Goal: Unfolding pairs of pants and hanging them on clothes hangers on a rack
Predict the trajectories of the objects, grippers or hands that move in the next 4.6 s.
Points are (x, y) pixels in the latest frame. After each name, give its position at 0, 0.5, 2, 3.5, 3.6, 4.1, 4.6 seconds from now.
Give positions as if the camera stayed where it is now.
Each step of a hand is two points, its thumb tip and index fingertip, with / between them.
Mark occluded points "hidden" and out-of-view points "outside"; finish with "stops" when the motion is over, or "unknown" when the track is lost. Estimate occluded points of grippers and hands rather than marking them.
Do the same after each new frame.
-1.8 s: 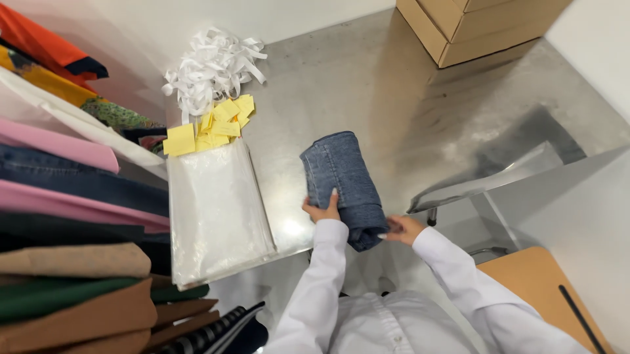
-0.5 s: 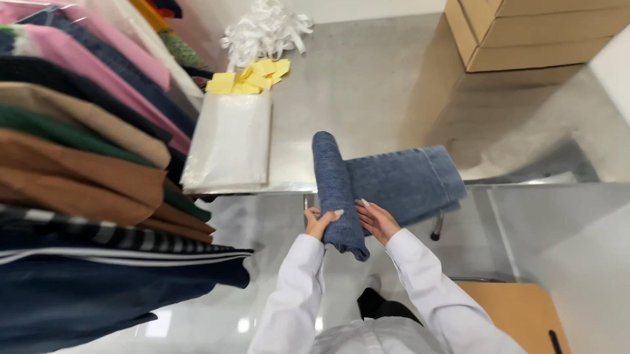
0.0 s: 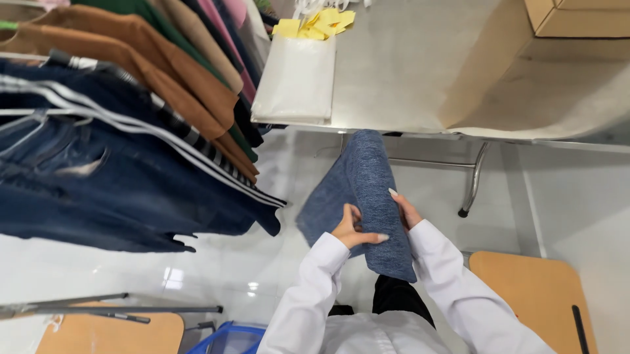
faded blue jeans with decorated pocket: (366, 202) (373, 208) (289, 220) (328, 201) (338, 203) (351, 212) (339, 207)
left hand: (386, 239)/(362, 215) (351, 222)/(337, 207) (288, 210)/(314, 199) (306, 214)/(309, 207) (308, 210)/(301, 202) (318, 211)/(321, 200) (324, 204)/(312, 192)
right hand: (391, 191)/(379, 192) (383, 217)/(374, 201) (327, 246)/(312, 212) (371, 194)/(354, 171) (377, 182)/(358, 171) (380, 194)/(356, 194) (350, 230)/(336, 201)

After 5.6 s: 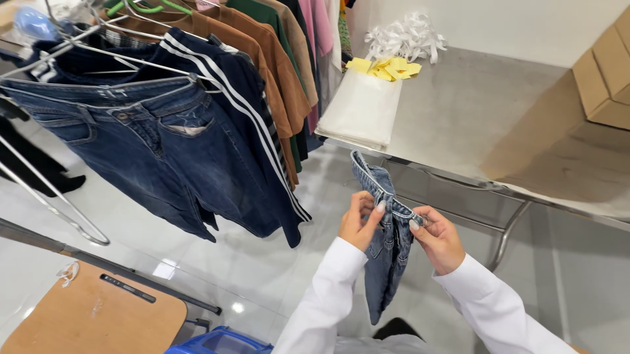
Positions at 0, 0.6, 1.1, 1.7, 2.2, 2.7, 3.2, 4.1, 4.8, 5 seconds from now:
faded blue jeans with decorated pocket: (387, 236) (412, 245) (387, 262) (327, 291) (252, 284) (235, 271) (241, 266) (368, 332) (415, 296) (412, 300)
white wire hanger: (44, 182) (44, 182) (44, 182) (44, 182) (44, 182) outside outside (388, 154) (595, 196) (509, 203)
left hand: (381, 206)/(370, 200) (343, 215)/(349, 216) (278, 238)/(280, 233) (198, 253)/(197, 254) (131, 208)/(96, 201) (113, 177)/(121, 166) (124, 173)/(126, 170) (376, 264)/(377, 262) (335, 243)/(337, 238) (342, 231)/(332, 214)
right hand: (412, 223)/(411, 214) (483, 201)/(480, 194) (494, 206)/(493, 201) (445, 203)/(443, 194) (360, 196)/(348, 207) (351, 194)/(341, 209) (347, 183)/(336, 195) (389, 257)/(372, 248) (509, 252)/(508, 246) (496, 284)/(488, 271)

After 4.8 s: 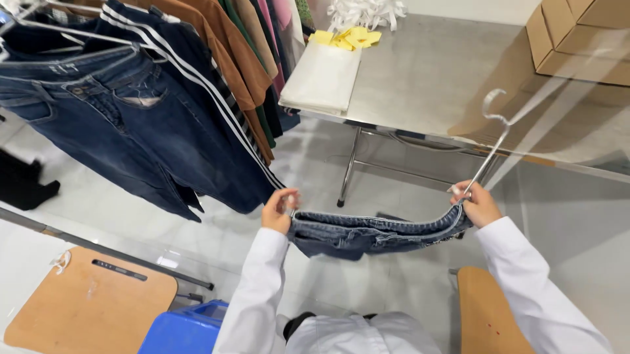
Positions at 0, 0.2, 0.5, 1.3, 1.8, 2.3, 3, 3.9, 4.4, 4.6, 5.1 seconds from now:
faded blue jeans with decorated pocket: (369, 236) (364, 238) (366, 245) (382, 245) (366, 230) (361, 245) (372, 251) (366, 249) (362, 251) (368, 239) (364, 233)
white wire hanger: (512, 128) (441, 142) (428, 177) (378, 199) (355, 182) (336, 176) (350, 183) (354, 196) (353, 200) (370, 190) (377, 179)
left hand: (293, 195)/(296, 191) (297, 182)/(288, 168) (306, 180)/(264, 158) (316, 190)/(308, 191) (297, 179)/(288, 181) (283, 180)/(282, 179) (297, 175)/(295, 172) (300, 196)/(299, 197) (303, 205)/(303, 204) (297, 194)/(297, 200) (277, 173)/(283, 183)
right hand: (453, 192)/(453, 187) (440, 219)/(434, 210) (440, 225)/(430, 217) (467, 220)/(455, 217) (484, 204)/(469, 197) (472, 208)/(447, 199) (479, 245)/(453, 229) (466, 235)/(460, 209) (471, 216)/(463, 210) (493, 210)/(491, 200) (484, 203)/(496, 196)

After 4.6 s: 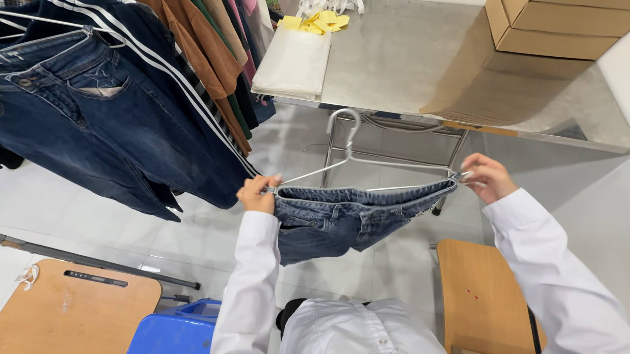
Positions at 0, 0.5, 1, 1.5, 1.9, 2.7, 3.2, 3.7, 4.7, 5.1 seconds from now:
faded blue jeans with decorated pocket: (352, 216) (348, 211) (341, 212) (338, 203) (338, 207) (345, 221) (338, 221) (337, 228) (351, 225) (352, 222)
white wire hanger: (350, 165) (357, 155) (352, 155) (357, 153) (343, 159) (361, 163) (374, 175) (386, 191) (406, 173) (407, 173)
left hand: (278, 178)/(279, 184) (256, 158)/(264, 168) (258, 157)/(253, 167) (258, 156)/(253, 169) (249, 164)/(243, 175) (260, 161)/(258, 174) (265, 170)/(266, 176) (296, 167)/(280, 173) (316, 191)/(311, 190) (312, 187)/(309, 187)
right hand: (468, 177)/(465, 168) (459, 172)/(469, 165) (439, 184)/(431, 169) (439, 176)/(431, 176) (440, 176)/(428, 170) (436, 182)/(432, 190) (403, 188)/(407, 187) (378, 183)/(388, 199) (402, 159)/(412, 177) (402, 154)/(410, 176)

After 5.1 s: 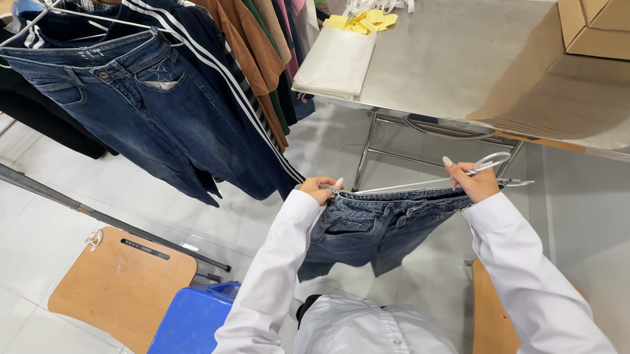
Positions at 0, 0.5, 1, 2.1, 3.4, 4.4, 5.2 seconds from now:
faded blue jeans with decorated pocket: (382, 226) (376, 232) (376, 237) (393, 231) (370, 214) (291, 203) (163, 155)
white wire hanger: (448, 181) (450, 186) (442, 191) (449, 189) (385, 158) (290, 156) (130, 71)
left hand: (344, 186)/(342, 186) (354, 209)/(355, 206) (332, 199)/(335, 192) (364, 196)/(341, 184) (313, 159)/(294, 163) (205, 164)/(199, 164) (153, 131)/(134, 122)
right hand: (443, 161)/(451, 185) (452, 163)/(455, 184) (435, 170)/(444, 195) (439, 168)/(443, 189) (447, 179)/(454, 184) (350, 157)/(360, 162) (198, 93)/(208, 99)

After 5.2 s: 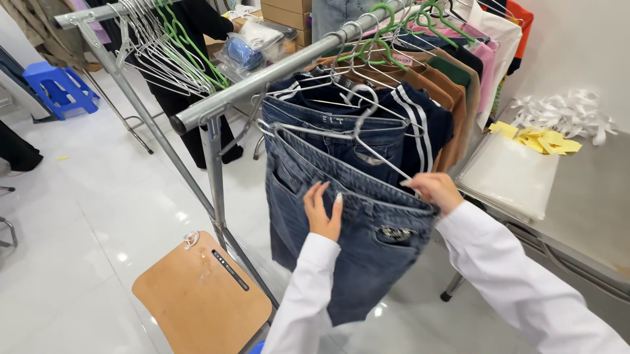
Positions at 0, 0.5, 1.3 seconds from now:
faded blue jeans with decorated pocket: (345, 226) (310, 179) (323, 181)
white wire hanger: (352, 143) (309, 94) (316, 109)
left hand: (341, 198)/(327, 183) (341, 182)/(342, 181) (370, 183)/(375, 185)
right hand: (407, 183)/(415, 192) (357, 130)/(365, 139) (424, 152)/(417, 149)

